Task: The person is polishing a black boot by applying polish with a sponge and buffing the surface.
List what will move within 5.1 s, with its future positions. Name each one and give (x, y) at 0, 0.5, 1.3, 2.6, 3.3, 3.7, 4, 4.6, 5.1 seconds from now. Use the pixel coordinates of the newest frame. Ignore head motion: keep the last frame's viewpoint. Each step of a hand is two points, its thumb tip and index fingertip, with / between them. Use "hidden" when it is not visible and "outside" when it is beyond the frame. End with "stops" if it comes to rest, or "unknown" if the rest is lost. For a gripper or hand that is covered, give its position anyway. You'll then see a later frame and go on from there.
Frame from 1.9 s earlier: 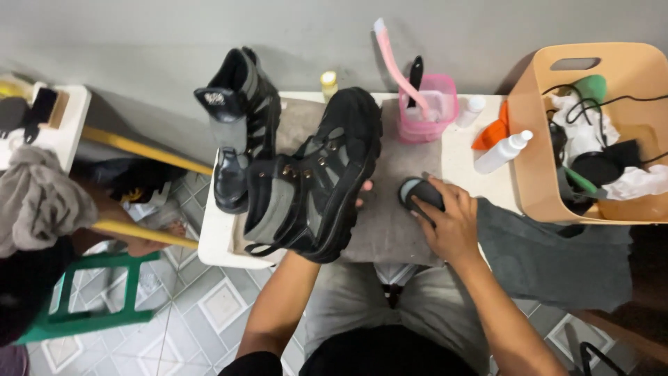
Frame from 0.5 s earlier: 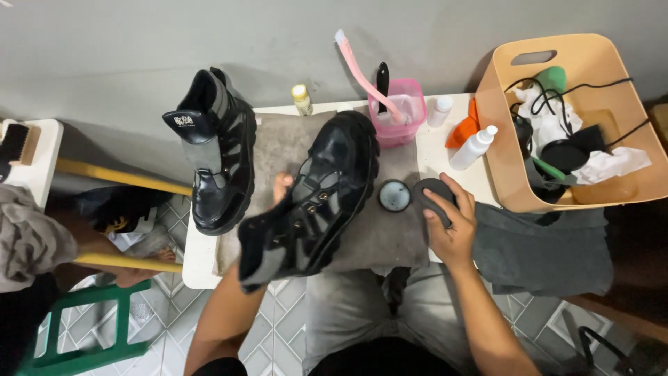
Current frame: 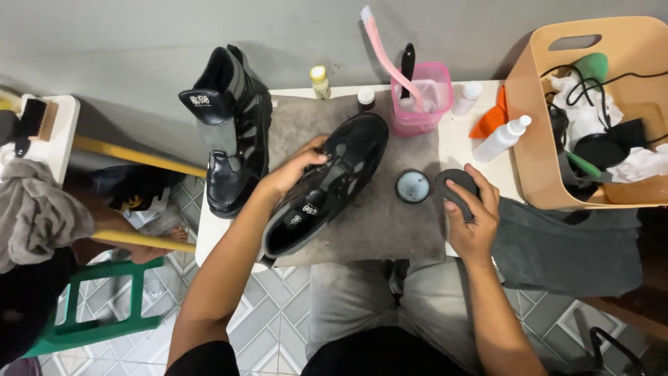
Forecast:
black and grey boot: (329, 183) (310, 188) (333, 198) (346, 188) (349, 180) stops
round dark grey sponge: (457, 192) (455, 194) (461, 196) (447, 201) (338, 244) (351, 223) (347, 242) (357, 229) (346, 245)
left hand: (324, 158)/(338, 137) (242, 190)/(264, 162) (294, 207)/(296, 206) (309, 211)/(311, 221) (314, 206)/(317, 216) (317, 207)/(319, 217) stops
right hand: (449, 200)/(450, 181) (448, 204)/(447, 185) (454, 206)/(454, 186) (442, 218)/(439, 193) (336, 263)/(324, 247) (352, 244)/(341, 224) (344, 257)/(336, 239) (345, 256)/(338, 238) (341, 270)/(330, 251)

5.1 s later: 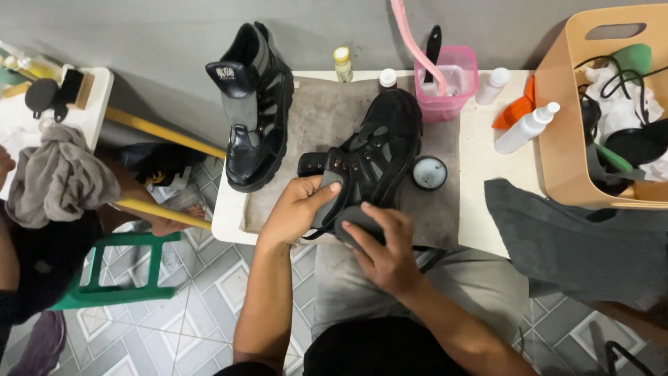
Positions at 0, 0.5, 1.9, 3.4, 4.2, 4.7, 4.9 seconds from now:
black and grey boot: (367, 164) (367, 165) (361, 160) (357, 174) (359, 165) stops
round dark grey sponge: (357, 226) (359, 223) (370, 194) (372, 155) (379, 185) (401, 171) (381, 194)
left hand: (335, 186)/(334, 201) (336, 185)/(334, 201) (330, 185)/(336, 192) (339, 194)/(344, 191) (333, 193)/(341, 188) stops
right hand: (350, 250)/(341, 231) (348, 245)/(340, 230) (361, 202)/(354, 190) (365, 176)/(358, 170) (372, 201)/(364, 195) (388, 191)/(383, 177) (378, 200)/(373, 186)

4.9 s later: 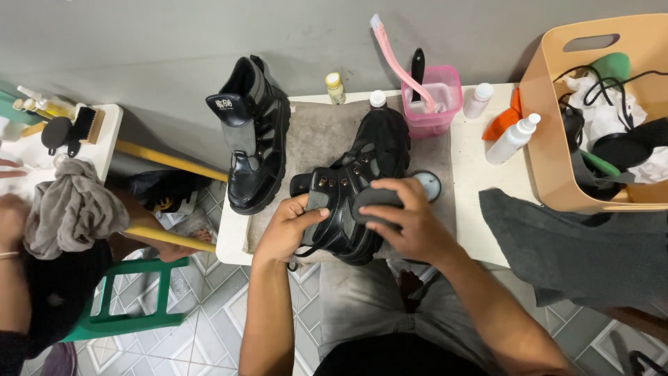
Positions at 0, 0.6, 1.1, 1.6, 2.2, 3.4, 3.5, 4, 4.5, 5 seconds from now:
black and grey boot: (357, 183) (356, 188) (359, 187) (360, 189) (363, 191) (364, 196) stops
round dark grey sponge: (377, 209) (443, 196) stops
right hand: (374, 215)/(368, 202) (425, 205)/(428, 192) (433, 206)/(430, 200) (433, 209)/(431, 200) stops

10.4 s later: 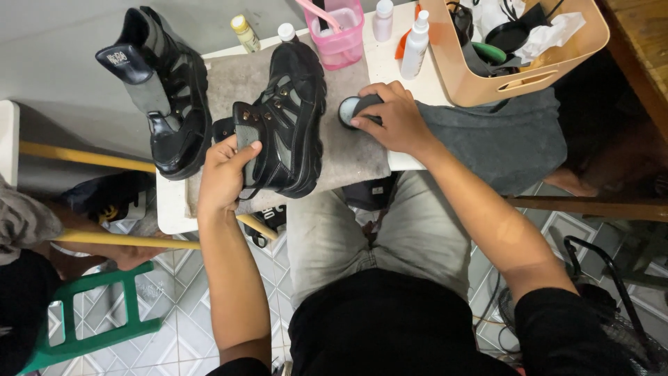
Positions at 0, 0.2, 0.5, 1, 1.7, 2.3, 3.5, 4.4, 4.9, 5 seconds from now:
black and grey boot: (280, 123) (279, 122) (276, 122) (280, 119) (282, 110) (280, 106) (276, 105) stops
round dark grey sponge: (368, 109) (379, 92) (397, 99) (358, 135) (285, 147) (283, 163) (294, 149) (285, 164) (276, 129) (273, 137)
left hand: (259, 143)/(263, 138) (258, 143)/(262, 138) (257, 142)/(260, 138) (260, 145)/(265, 139) (253, 148)/(263, 143) (252, 145)/(263, 139) (248, 143)/(260, 135) (247, 141)/(258, 133) (243, 145)/(254, 134) (242, 142)/(252, 131)
right hand: (353, 119)/(360, 121) (371, 92)/(367, 97) (430, 67)/(384, 84) (380, 117)/(352, 125) (271, 168)/(266, 147) (281, 176)/(268, 164) (284, 180)/(271, 164) (283, 193)/(266, 181) (275, 159)/(256, 143) (274, 168)/(253, 151)

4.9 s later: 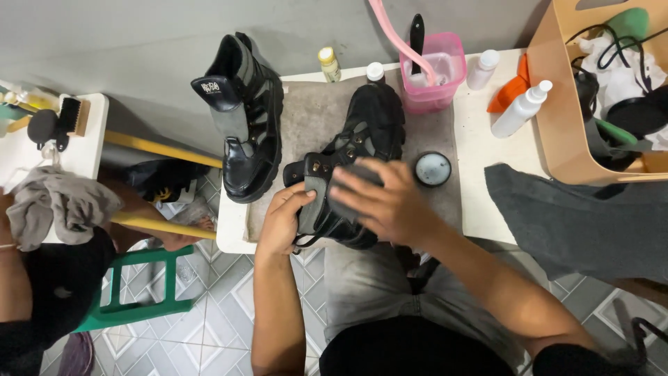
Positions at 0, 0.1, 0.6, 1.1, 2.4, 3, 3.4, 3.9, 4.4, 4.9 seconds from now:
round dark grey sponge: (355, 188) (351, 197) (356, 189) (355, 214) (338, 174) (349, 163) (347, 159) (341, 167) (354, 161) (347, 187)
left hand: (316, 194)/(328, 183) (316, 192)/(327, 180) (317, 193)/(330, 180) (319, 192)/(331, 182) (319, 192)/(332, 170) (322, 195)/(333, 174) (318, 194)/(328, 173) (314, 195)/(322, 170) (318, 197)/(326, 171) (325, 197)/(335, 171)
right hand: (349, 220)/(331, 198) (347, 230)/(327, 207) (345, 223)/(328, 204) (348, 240)/(331, 218) (338, 181)/(323, 172) (347, 175)/(330, 167) (345, 169)/(330, 156) (337, 181)/(328, 169) (349, 172)/(333, 163) (346, 200)/(332, 195)

